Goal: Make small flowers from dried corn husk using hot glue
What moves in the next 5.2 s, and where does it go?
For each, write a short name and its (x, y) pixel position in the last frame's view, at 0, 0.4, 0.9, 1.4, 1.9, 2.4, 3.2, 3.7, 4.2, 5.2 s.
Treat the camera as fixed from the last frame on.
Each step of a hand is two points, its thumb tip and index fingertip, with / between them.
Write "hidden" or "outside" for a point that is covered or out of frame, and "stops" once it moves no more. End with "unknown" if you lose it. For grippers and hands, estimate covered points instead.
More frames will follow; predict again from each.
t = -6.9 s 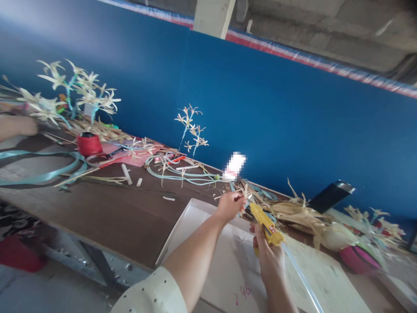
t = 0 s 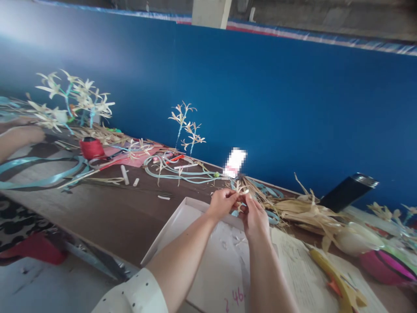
yellow hot glue gun: (337, 277) (337, 277) (337, 277) (337, 277) (337, 277) (337, 277) (337, 277) (337, 277) (337, 277) (351, 279)
right hand: (246, 194)/(242, 195) (244, 195)/(243, 195) (244, 194)/(244, 197) (243, 195)/(242, 195) (243, 197)/(241, 197) (248, 196)/(246, 195) (248, 196)/(246, 197) (284, 213)/(281, 217) (348, 298)/outside (345, 299)/(352, 308)

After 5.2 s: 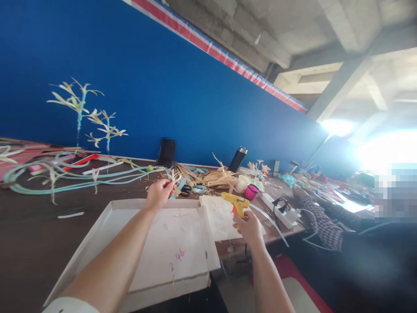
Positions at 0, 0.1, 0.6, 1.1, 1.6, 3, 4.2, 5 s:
yellow hot glue gun: (237, 203) (237, 201) (196, 193) (184, 180) (212, 175) (208, 167) (214, 175) (209, 174)
right hand: (235, 214)/(238, 217) (234, 212)/(237, 214) (199, 214)/(200, 207) (179, 201)/(183, 194) (205, 190)/(210, 188) (205, 175)/(203, 174) (207, 185)/(208, 183) (201, 190)/(200, 189)

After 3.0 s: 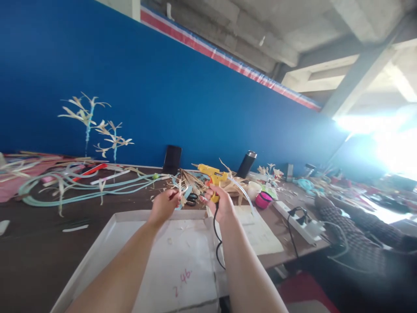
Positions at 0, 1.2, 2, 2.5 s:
yellow hot glue gun: (214, 176) (221, 184) (215, 184) (219, 188)
right hand: (211, 185)/(209, 184) (213, 196)/(214, 193) (206, 204)/(205, 202) (214, 212)/(211, 214)

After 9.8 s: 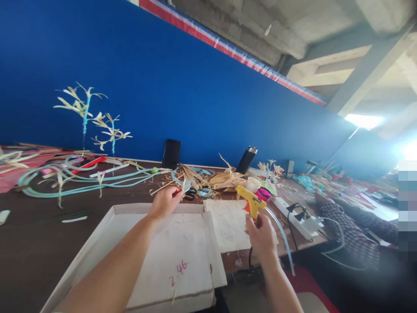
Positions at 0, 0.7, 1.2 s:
yellow hot glue gun: (251, 201) (232, 192) (217, 191)
left hand: (183, 192)/(183, 196) (176, 183)/(179, 186) (184, 192)/(183, 196)
right hand: (248, 215)/(251, 218) (228, 208)/(228, 209) (213, 206)/(215, 207)

